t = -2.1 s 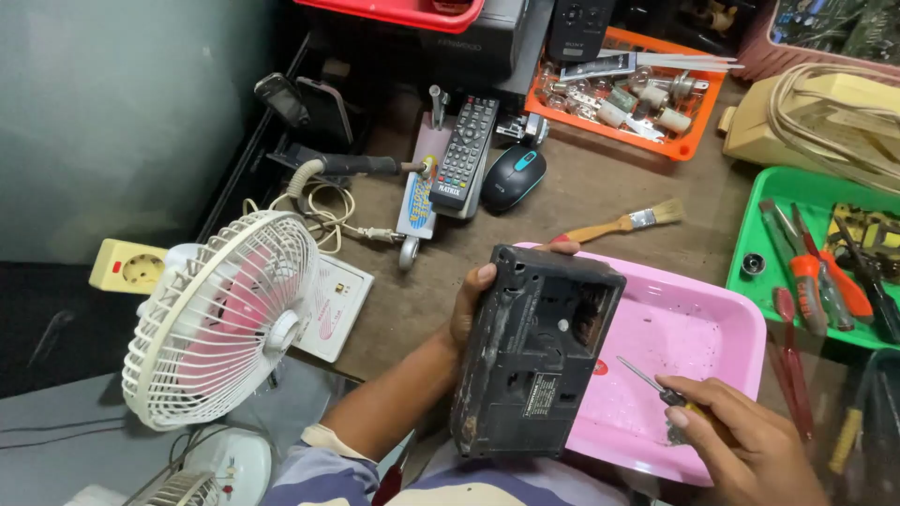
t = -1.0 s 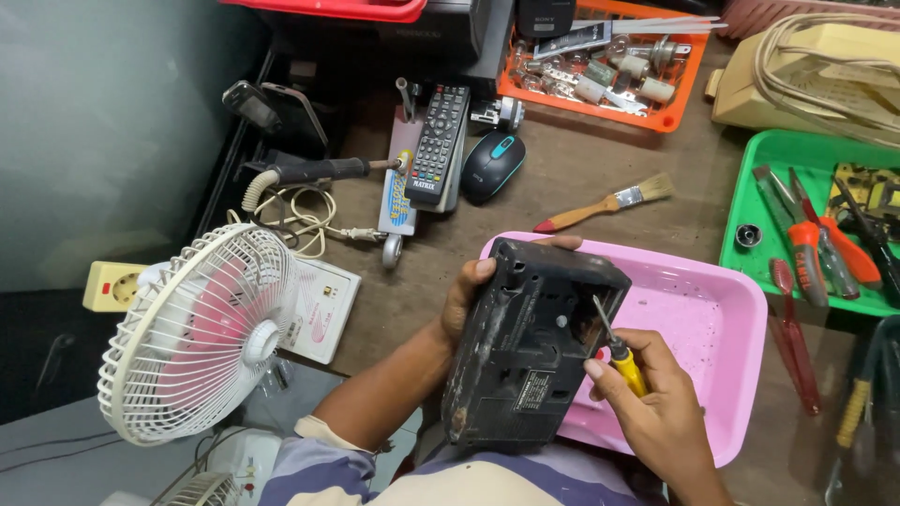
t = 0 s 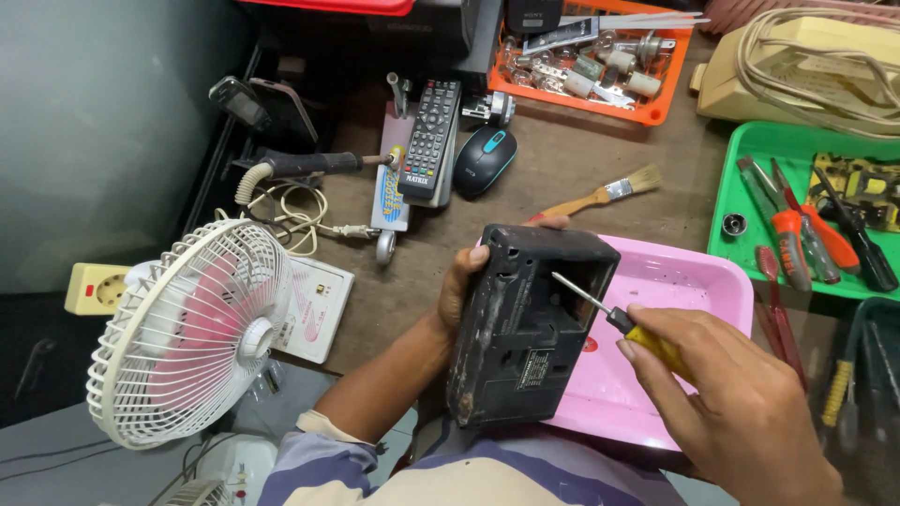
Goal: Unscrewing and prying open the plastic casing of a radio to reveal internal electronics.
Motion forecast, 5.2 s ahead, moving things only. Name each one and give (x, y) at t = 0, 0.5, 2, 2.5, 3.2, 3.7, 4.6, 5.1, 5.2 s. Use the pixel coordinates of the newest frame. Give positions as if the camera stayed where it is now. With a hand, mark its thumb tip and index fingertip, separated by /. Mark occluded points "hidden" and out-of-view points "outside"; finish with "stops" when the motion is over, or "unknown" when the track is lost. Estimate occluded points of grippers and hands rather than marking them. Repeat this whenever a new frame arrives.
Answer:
black plastic radio: (530, 325) (533, 323) (531, 311) (535, 307) (531, 319) (530, 330) (533, 329) (544, 324) (548, 319)
yellow-handled screwdriver: (623, 322) (615, 309) (604, 300) (631, 308) (640, 305) (635, 296) (637, 311) (669, 320) (673, 339)
left hand: (491, 254)/(568, 224) (503, 259)/(564, 221) (517, 284)/(559, 221) (533, 300)/(562, 224) (551, 297)/(575, 229) (556, 292)/(575, 234) (564, 303)/(585, 248) (565, 312)/(587, 243) (577, 326)/(596, 251)
right hand: (632, 351)/(634, 319) (624, 340)/(627, 301) (636, 337)/(611, 304) (632, 341)/(628, 315) (644, 322)/(622, 305) (629, 320)/(627, 289) (633, 334)/(621, 284) (681, 304)/(632, 261) (670, 317)/(636, 377)

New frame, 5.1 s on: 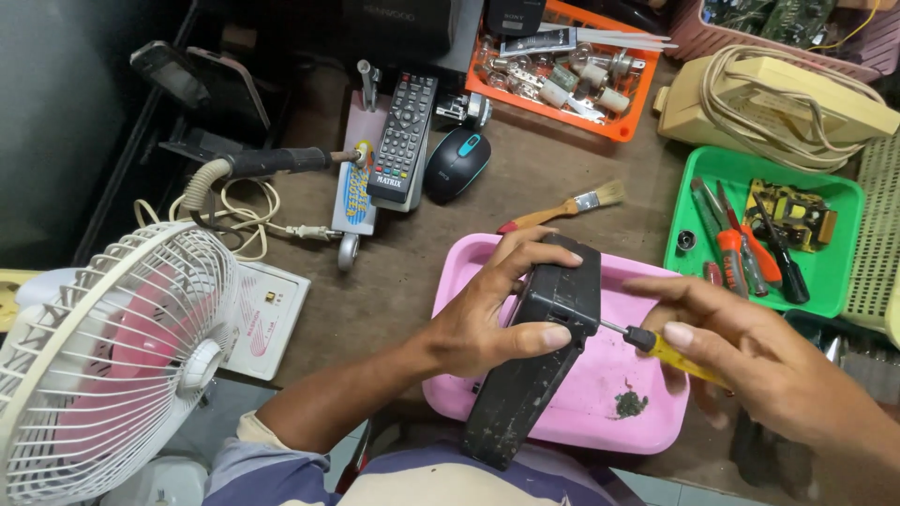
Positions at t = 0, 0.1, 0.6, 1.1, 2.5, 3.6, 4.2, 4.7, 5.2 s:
yellow-handled screwdriver: (650, 343) (648, 359) (626, 347) (657, 377) (624, 350) (636, 359) (630, 348) (636, 344) (632, 323)
left hand: (559, 338)/(577, 266) (571, 353)/(587, 274) (562, 344)/(578, 278) (580, 361)/(598, 285) (555, 343)/(571, 277) (564, 359)/(575, 283) (550, 350)/(561, 273) (547, 341)/(560, 267) (542, 324)/(555, 258)
right hand: (664, 329)/(612, 281) (648, 338)/(611, 394) (606, 356)/(622, 318) (644, 352)/(629, 422) (631, 348)/(626, 322) (637, 371)/(664, 407) (664, 381)/(649, 352) (654, 377)/(665, 340) (659, 341)/(653, 328)

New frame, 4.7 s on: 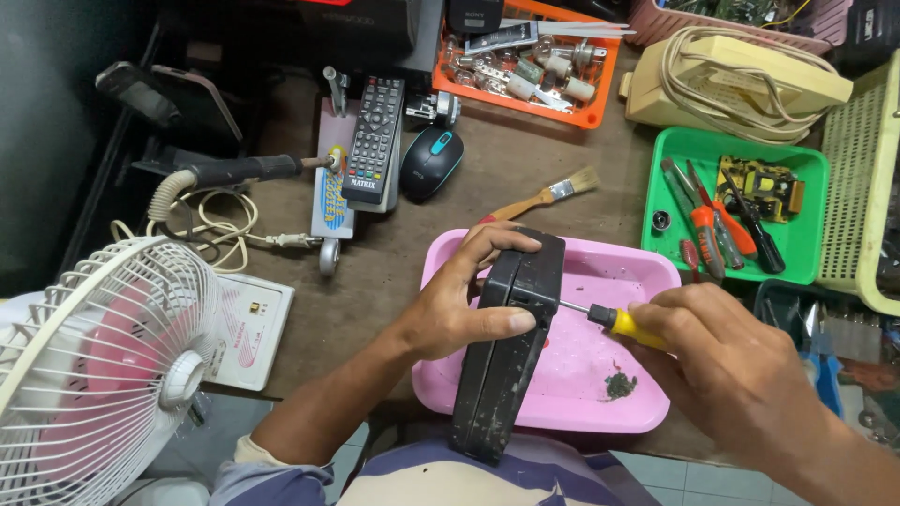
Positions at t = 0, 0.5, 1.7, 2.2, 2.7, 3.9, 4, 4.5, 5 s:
black plastic radio: (508, 344) (507, 346) (513, 330) (550, 325) (542, 329) (515, 317) (519, 314) (532, 327) (533, 319)
yellow-handled screwdriver: (612, 319) (606, 299) (597, 289) (599, 280) (591, 286) (637, 296) stops
left hand: (525, 323)/(534, 251) (519, 307)/(528, 243) (523, 268)/(525, 216) (559, 301)/(514, 196) (547, 376)/(508, 239) (506, 363)/(517, 253) (511, 369)/(508, 233) (521, 379)/(511, 245) (521, 381)/(506, 242)
right hand: (632, 350)/(639, 312) (631, 314)/(626, 301) (568, 310)/(580, 304) (552, 316)/(567, 268) (543, 328)/(561, 281) (641, 327)/(636, 285) (652, 327)/(629, 286) (652, 309)/(612, 289) (642, 302)/(626, 298)

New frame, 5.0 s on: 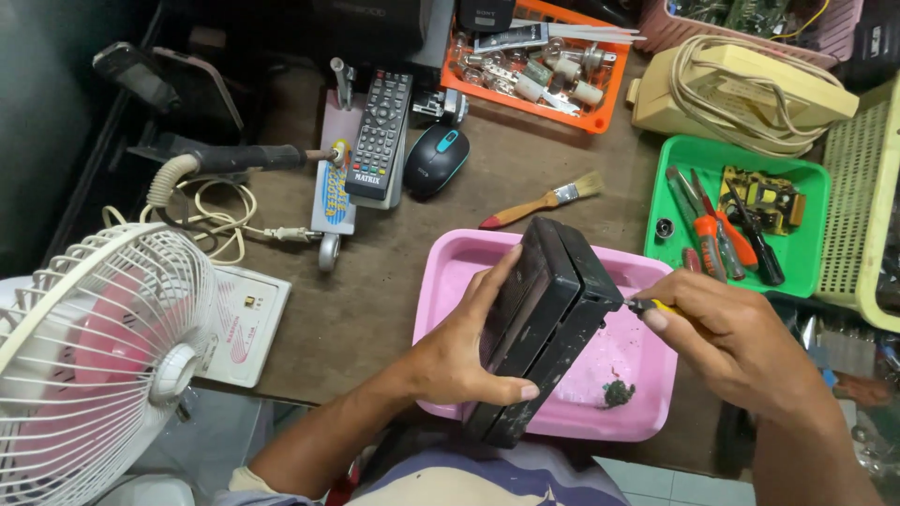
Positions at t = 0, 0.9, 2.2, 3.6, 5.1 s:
black plastic radio: (540, 327) (525, 329) (495, 281) (505, 290) (512, 292)
yellow-handled screwdriver: (648, 306) (646, 292) (608, 454) (618, 438) (589, 414)
left hand: (526, 391)/(514, 247) (517, 385)/(506, 244) (472, 288)/(508, 281) (491, 311)/(508, 235) (501, 313)/(485, 223)
right hand: (651, 314)/(634, 309) (649, 299)/(641, 286) (625, 478)/(614, 433) (641, 458)/(623, 423) (605, 413)/(579, 416)

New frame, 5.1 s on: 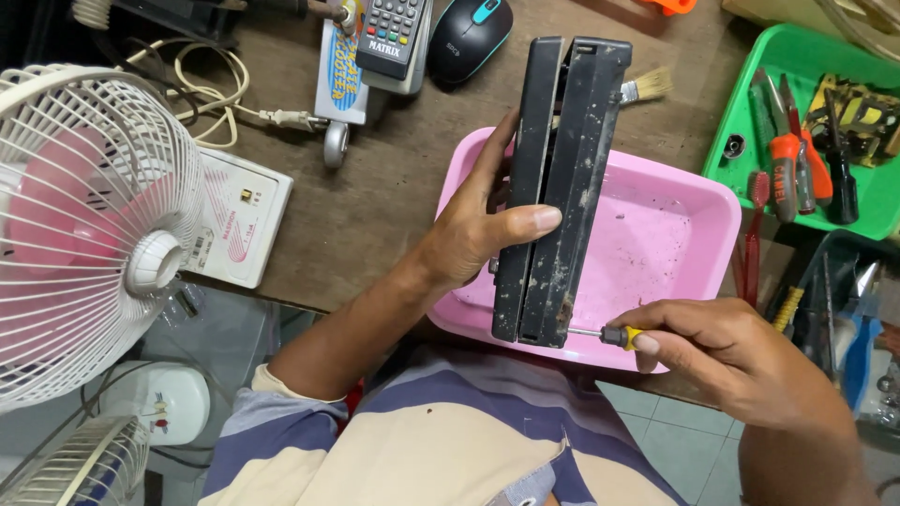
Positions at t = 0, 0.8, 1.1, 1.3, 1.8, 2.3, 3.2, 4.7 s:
black plastic radio: (558, 193) (563, 187) (563, 184) (557, 179) (560, 177) (586, 184) (596, 192) (515, 195)
yellow-handled screwdriver: (623, 337) (624, 330) (623, 323) (624, 321) (622, 314) (661, 292) (636, 289) (654, 323)
left hand: (546, 214)/(531, 106) (555, 211)/(525, 99) (557, 204)/(531, 96) (552, 198)/(536, 96) (556, 194)/(536, 95) (580, 202)/(564, 99) (594, 238)/(534, 103) (489, 258)/(531, 212)
right hand: (643, 338)/(609, 339) (625, 364)/(621, 297) (617, 338)/(626, 310) (609, 353)/(622, 293) (617, 317)/(636, 306) (650, 307)/(632, 213) (594, 311)/(596, 218) (659, 340)/(640, 309)

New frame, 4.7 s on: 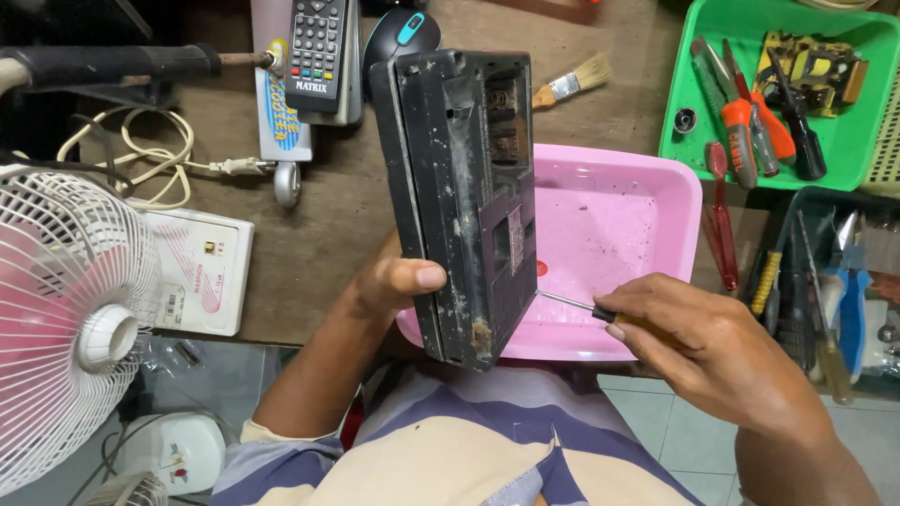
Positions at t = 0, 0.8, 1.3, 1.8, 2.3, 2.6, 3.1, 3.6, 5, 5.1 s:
black plastic radio: (457, 208) (483, 230) (469, 234) (471, 231) (459, 220) (480, 218) (541, 219) (547, 186) (535, 227) (544, 193)
yellow-handled screwdriver: (612, 315) (582, 308) (570, 315) (576, 307) (565, 294) (615, 279) (579, 293) (588, 272) hidden hidden
left hand: (439, 274)/(478, 221) (476, 301)/(521, 240) (458, 287)/(477, 192) (478, 290)/(511, 227) (467, 273)/(467, 150) (494, 292)/(476, 151) (526, 301)/(472, 138) (525, 290)/(484, 129) (442, 283)/(470, 267) (487, 262)/(506, 217)
right hand: (618, 331)/(597, 302) (581, 312)/(561, 301) (570, 330)/(563, 310) (570, 317)/(579, 316) (572, 287)/(569, 294) (570, 295)/(578, 244) (547, 330)/(548, 207) (554, 310)/(557, 187) (624, 311)/(553, 239) (622, 272)/(553, 212)

